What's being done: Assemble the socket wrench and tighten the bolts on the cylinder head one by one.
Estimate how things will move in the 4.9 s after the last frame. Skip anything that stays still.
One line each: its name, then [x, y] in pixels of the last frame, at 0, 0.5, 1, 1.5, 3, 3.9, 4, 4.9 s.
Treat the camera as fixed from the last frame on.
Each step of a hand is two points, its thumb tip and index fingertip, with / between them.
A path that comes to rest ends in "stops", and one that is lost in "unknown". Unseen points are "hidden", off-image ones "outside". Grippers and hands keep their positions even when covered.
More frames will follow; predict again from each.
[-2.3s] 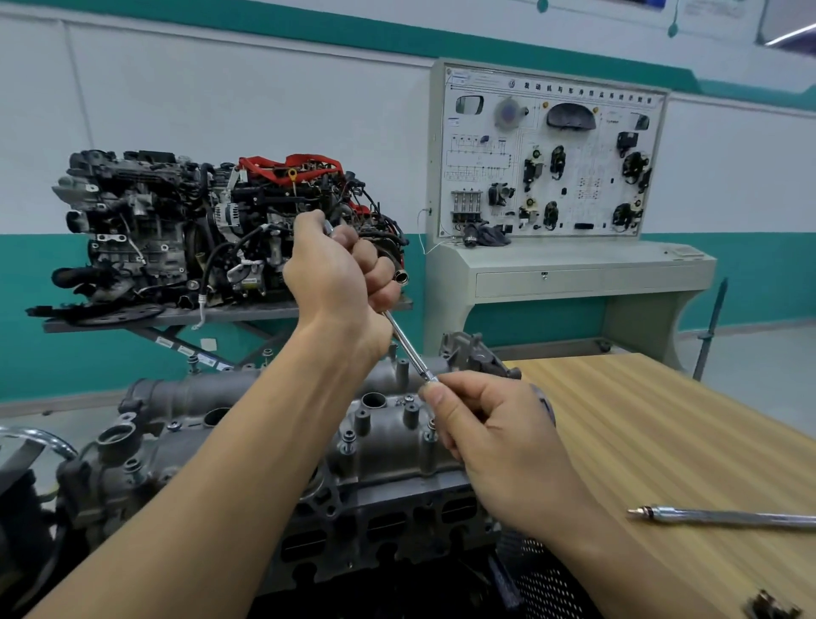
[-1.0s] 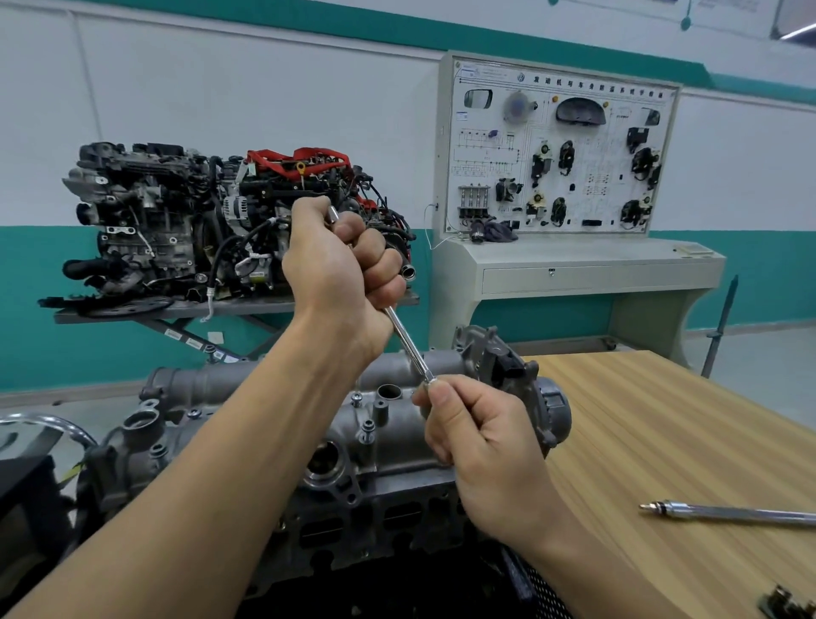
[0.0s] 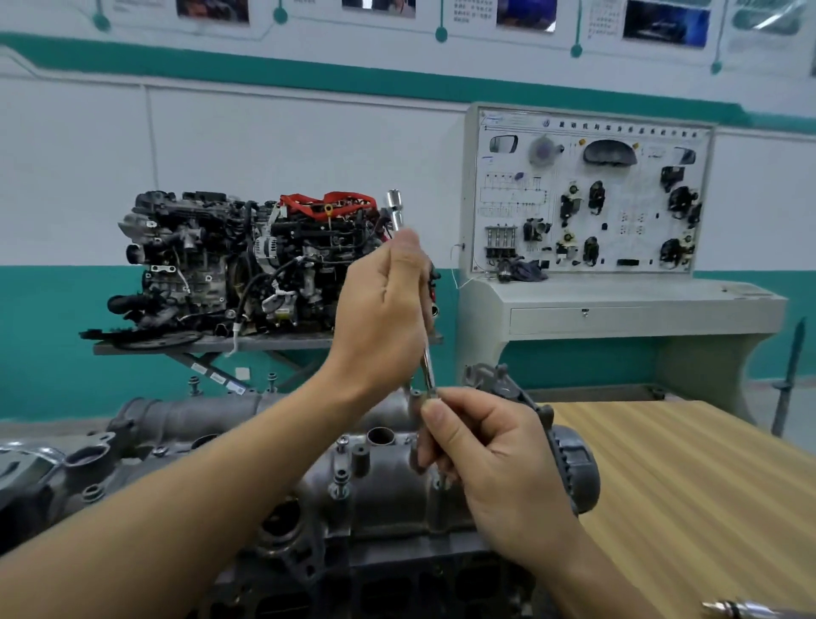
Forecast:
chrome socket extension bar: [412, 294] [408, 292] [405, 294] [406, 289] [407, 286] [428, 299] [434, 300] [445, 337]
small bit socket: [432, 400] [456, 386] [457, 391] [457, 389] [466, 393] [466, 400] [462, 405] [439, 452]
left hand: [405, 230]/[428, 297] [404, 239]/[415, 281] [403, 240]/[416, 282] [407, 238]/[419, 284] [402, 237]/[421, 278] [444, 263]/[445, 308] [452, 268]/[450, 315] [467, 312]/[463, 312]
right hand: [424, 402]/[407, 423] [454, 395]/[428, 377] [452, 389]/[420, 381] [457, 399]/[431, 372] [451, 406]/[467, 383] [455, 407]/[462, 392] [451, 410]/[455, 395] [437, 422]/[416, 421]

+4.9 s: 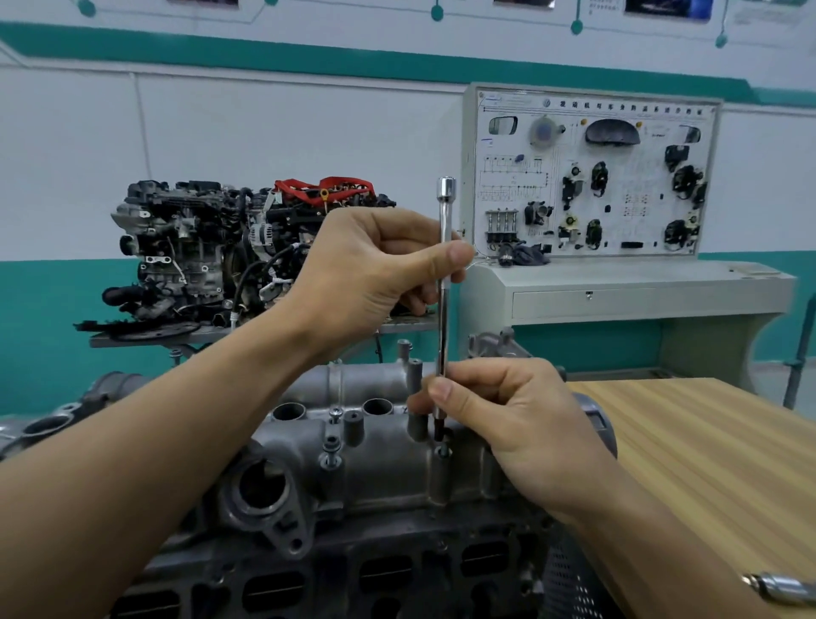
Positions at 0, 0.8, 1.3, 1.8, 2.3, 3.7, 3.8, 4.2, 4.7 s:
chrome socket extension bar: [444, 285] [447, 275] [453, 280] [458, 284] [468, 285] [456, 290] [456, 290] [454, 292] [467, 295]
left hand: [468, 253]/[464, 256] [462, 232]/[467, 236] [466, 250]/[482, 252] [467, 262]/[485, 267] [489, 271]/[492, 255] [466, 273]/[485, 272] [475, 274]/[475, 274] [476, 274]/[474, 280] [474, 276]/[465, 281]
right hand: [437, 381]/[414, 382] [439, 373]/[424, 380] [443, 338]/[423, 349] [460, 324]/[430, 345] [432, 337]/[446, 341] [445, 326]/[426, 344] [435, 336]/[442, 349] [427, 339]/[428, 355] [434, 337]/[455, 351]

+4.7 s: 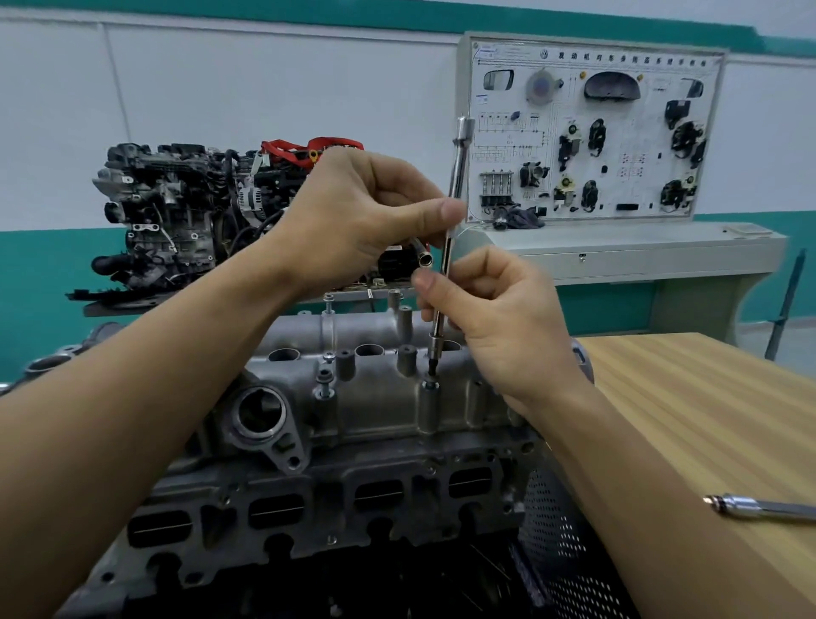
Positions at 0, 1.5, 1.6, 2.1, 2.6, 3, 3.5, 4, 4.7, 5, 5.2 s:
chrome socket extension bar: [450, 231] [438, 231] [438, 232] [438, 234] [437, 237] [434, 237] [352, 197] [323, 221] stops
small bit socket: [435, 354] [432, 356] [432, 357] [432, 356] [431, 357] [431, 358] [338, 332] [318, 348] stops
left hand: [456, 212]/[449, 218] [462, 220]/[459, 225] [462, 223]/[452, 231] [460, 224]/[447, 235] [460, 229]/[462, 207] [455, 218]/[458, 226] [382, 163]/[378, 177] [350, 190]/[343, 206] [345, 224]/[364, 205] [340, 213]/[351, 222] [351, 209]/[365, 212]
right hand: [418, 273]/[439, 287] [422, 279]/[414, 297] [413, 283]/[423, 299] [415, 281]/[427, 292] [414, 289]/[417, 301] [418, 287]/[418, 297] [346, 248]/[323, 267] [306, 277]/[324, 289] [307, 276]/[292, 298] [309, 267]/[306, 299] [316, 277]/[311, 293]

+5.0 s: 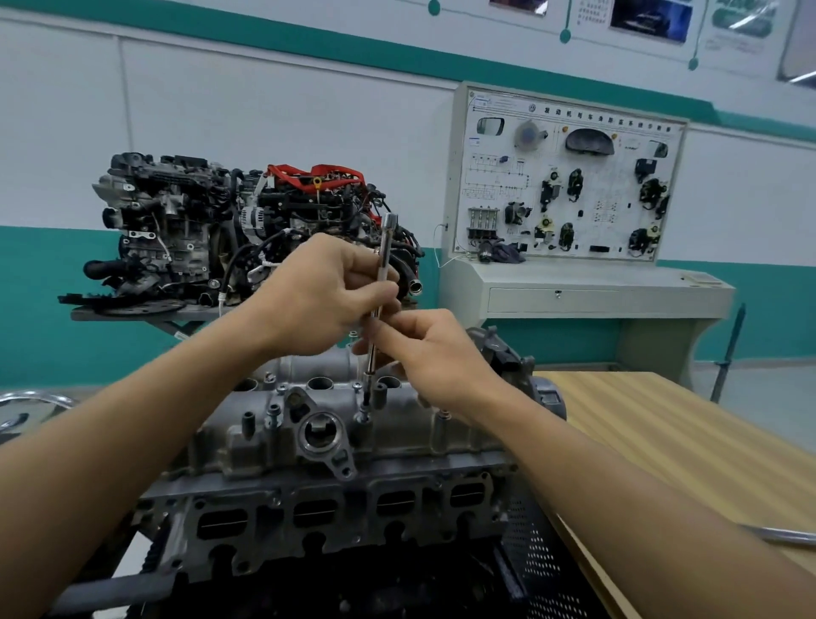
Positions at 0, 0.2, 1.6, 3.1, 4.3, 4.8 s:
left hand: [393, 286]/[399, 292] [404, 287]/[411, 287] [387, 296]/[403, 312] [375, 342]/[385, 352] [392, 348]/[373, 351] [393, 349]/[379, 359]
right hand: [364, 323]/[358, 345] [369, 331]/[365, 343] [371, 277]/[375, 294] [368, 286]/[354, 299] [359, 294]/[373, 297] [367, 284]/[357, 305]

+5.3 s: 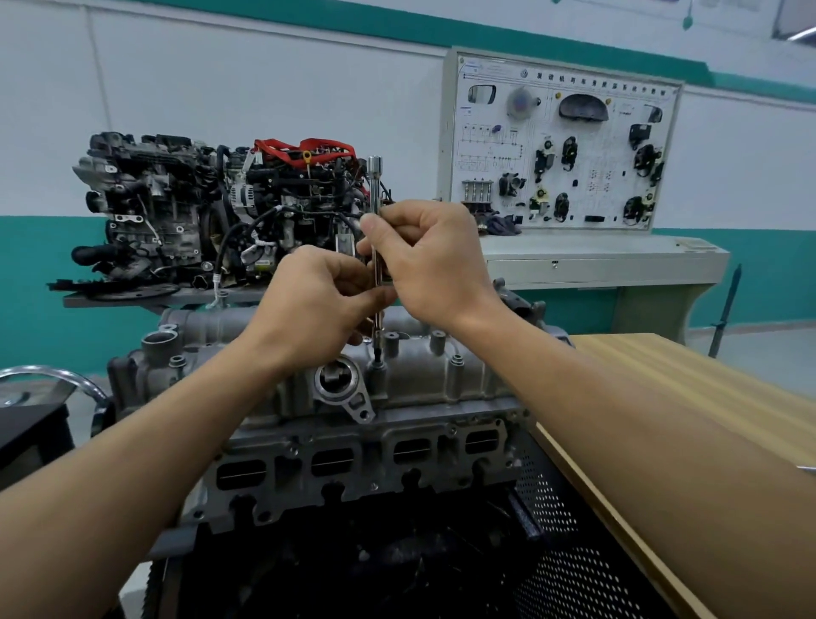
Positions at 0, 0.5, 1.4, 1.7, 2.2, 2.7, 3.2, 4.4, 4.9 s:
chrome socket extension bar: [376, 245] [386, 238] [266, 230] [278, 229] [278, 227] [287, 228] [280, 229] [274, 232] [269, 234]
small bit socket: [377, 345] [384, 345] [280, 350] [282, 348] [281, 337] stops
left hand: [392, 286]/[381, 304] [401, 320]/[393, 320] [286, 307]/[290, 303] [296, 310]/[302, 301] [299, 303]/[286, 310] [303, 302]/[306, 305] [296, 300]/[294, 309] [294, 280]/[308, 298] [284, 270]/[314, 293]
right hand: [371, 219]/[364, 240] [380, 215]/[371, 231] [253, 195]/[245, 218] [269, 203]/[258, 220] [252, 218]/[283, 230] [252, 195]/[287, 224] [252, 207]/[280, 226] [271, 194]/[268, 207] [260, 186]/[243, 197]

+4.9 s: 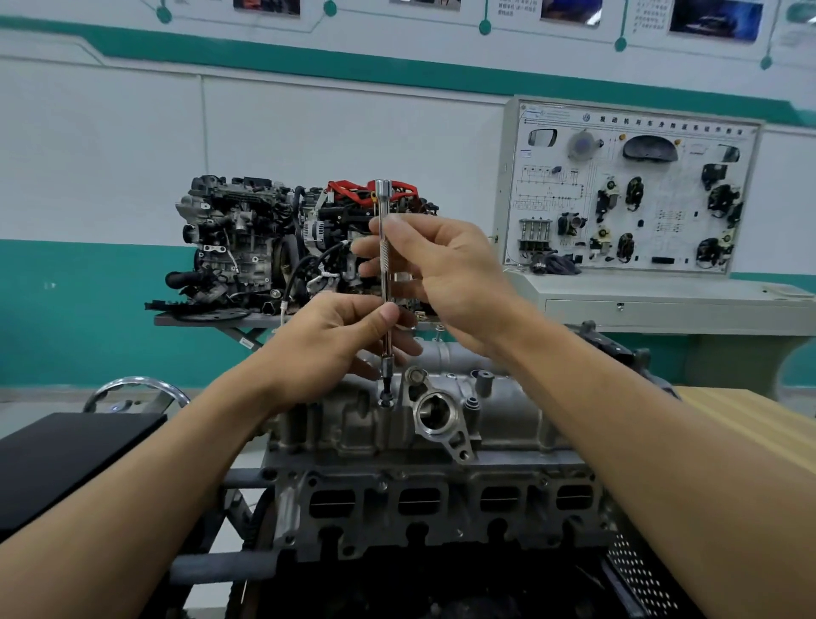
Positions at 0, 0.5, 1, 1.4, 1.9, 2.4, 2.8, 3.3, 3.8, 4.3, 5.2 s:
chrome socket extension bar: [385, 271] [387, 273] [402, 274] [399, 273] [390, 275] [395, 277] [396, 277] [373, 232] [291, 250] [295, 254] [284, 253]
small bit socket: [386, 371] [388, 374] [390, 376] [389, 375] [387, 377] [388, 379] [388, 378] [380, 339] [296, 355] [295, 357] [288, 359]
left hand: [398, 305]/[417, 328] [403, 315]/[407, 338] [405, 326]/[401, 331] [408, 316]/[407, 334] [407, 318]/[400, 334] [411, 327]/[398, 338] [401, 326]/[409, 334] [384, 283]/[394, 285] [298, 298]/[315, 299] [296, 299]/[317, 296] [284, 283]/[313, 314]
right hand: [383, 227]/[368, 236] [361, 245]/[388, 236] [385, 232]/[408, 246] [383, 237]/[403, 253] [368, 245]/[390, 256] [374, 254]/[406, 258] [398, 253]/[385, 270] [373, 206]/[357, 236] [294, 226]/[283, 251] [299, 241]/[286, 242] [285, 224]/[265, 243]

